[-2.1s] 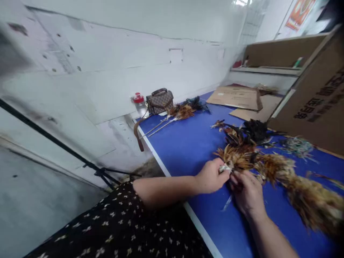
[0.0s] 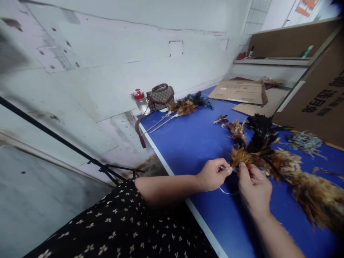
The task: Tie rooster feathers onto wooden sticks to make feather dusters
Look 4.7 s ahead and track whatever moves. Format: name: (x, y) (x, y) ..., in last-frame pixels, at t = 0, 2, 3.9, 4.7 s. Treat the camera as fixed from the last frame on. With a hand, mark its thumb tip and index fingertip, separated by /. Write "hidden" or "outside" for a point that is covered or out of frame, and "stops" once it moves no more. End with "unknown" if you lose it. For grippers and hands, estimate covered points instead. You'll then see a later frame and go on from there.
black and brown feather duster on wooden stick: (245, 156) (232, 130) (246, 145) (249, 148)
left hand: (235, 170)/(229, 170) (227, 145)/(215, 143) (237, 160)/(231, 162) (223, 170)/(227, 173)

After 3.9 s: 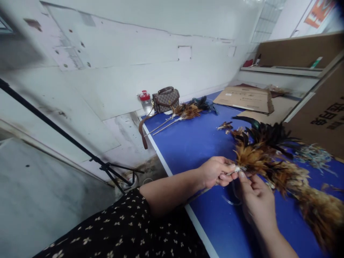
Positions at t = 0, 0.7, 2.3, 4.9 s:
black and brown feather duster on wooden stick: (252, 156) (255, 159) (264, 163) (258, 160)
left hand: (242, 171)/(235, 172) (227, 180)/(230, 184) (239, 187)/(235, 188) (254, 181)/(243, 165)
right hand: (238, 172)/(239, 178) (241, 171)/(243, 182) (238, 172)/(231, 165) (230, 173)/(234, 187)

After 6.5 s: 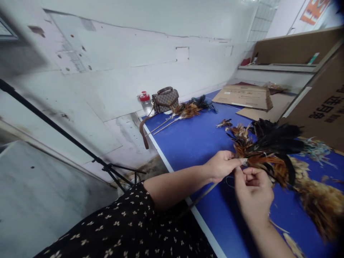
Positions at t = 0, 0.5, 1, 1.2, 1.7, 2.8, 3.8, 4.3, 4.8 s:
black and brown feather duster on wooden stick: (256, 153) (259, 155) (257, 156) (253, 156) (259, 158) (247, 146) (250, 151) (247, 151) (249, 153)
left hand: (258, 161)/(244, 163) (259, 165)/(243, 165) (256, 162)/(242, 164) (248, 164)/(235, 161) (263, 174)/(241, 166) (255, 157)/(237, 160) (243, 161)/(236, 161) (242, 161)/(237, 162) (245, 163)/(236, 161)
right hand: (236, 166)/(242, 172) (249, 161)/(252, 169) (247, 164)/(248, 171) (244, 164)/(247, 172) unknown

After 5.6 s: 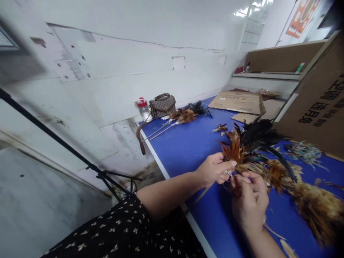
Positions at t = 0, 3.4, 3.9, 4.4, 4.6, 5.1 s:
black and brown feather duster on wooden stick: (238, 150) (261, 153) (263, 156) (264, 154) (263, 156) (270, 159)
left hand: (244, 165)/(231, 163) (245, 175)/(233, 174) (244, 178)/(238, 182) (251, 186)/(233, 180) (247, 181)/(233, 182) (250, 193)/(234, 183)
right hand: (237, 175)/(243, 176) (251, 168)/(260, 173) (245, 169)/(243, 175) (247, 165)/(248, 171) (248, 166)/(244, 167) (251, 165)/(249, 170)

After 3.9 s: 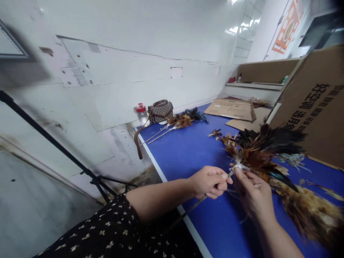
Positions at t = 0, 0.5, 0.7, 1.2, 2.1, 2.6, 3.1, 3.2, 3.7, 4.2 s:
black and brown feather duster on wooden stick: (250, 157) (251, 155) (250, 158) (257, 160) (259, 162) (264, 156) (273, 159) (275, 161) (275, 163) (271, 162)
small brown feather tuft: (216, 133) (216, 133) (216, 133) (216, 133) (216, 133) (216, 133) (216, 133) (216, 133) (216, 134) (240, 164)
left hand: (234, 177)/(230, 182) (241, 185)/(226, 180) (237, 180)/(225, 182) (240, 191)/(227, 184) (236, 192)/(224, 190) (233, 184)/(231, 188) (234, 165)/(231, 173) (220, 144)/(218, 147) (217, 139)/(213, 136) (244, 166)/(240, 167)
right hand: (235, 169)/(235, 175) (237, 166)/(239, 171) (238, 166)/(236, 168) (240, 165)/(239, 170) (244, 165)/(248, 175) (251, 166)/(245, 163) (256, 167)/(260, 176) (258, 168)/(264, 176) (260, 170)/(267, 178) (254, 167)/(260, 179)

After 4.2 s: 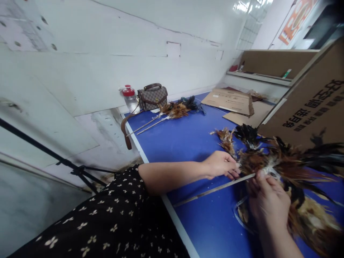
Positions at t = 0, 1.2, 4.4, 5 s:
black and brown feather duster on wooden stick: (274, 166) (252, 157) (218, 118) (226, 125)
left hand: (241, 165)/(237, 166) (241, 172)/(238, 172) (214, 134)/(210, 130) (219, 138)/(215, 137)
right hand: (255, 170)/(257, 181) (240, 170)/(239, 175) (233, 140)/(237, 144) (227, 134)/(231, 137)

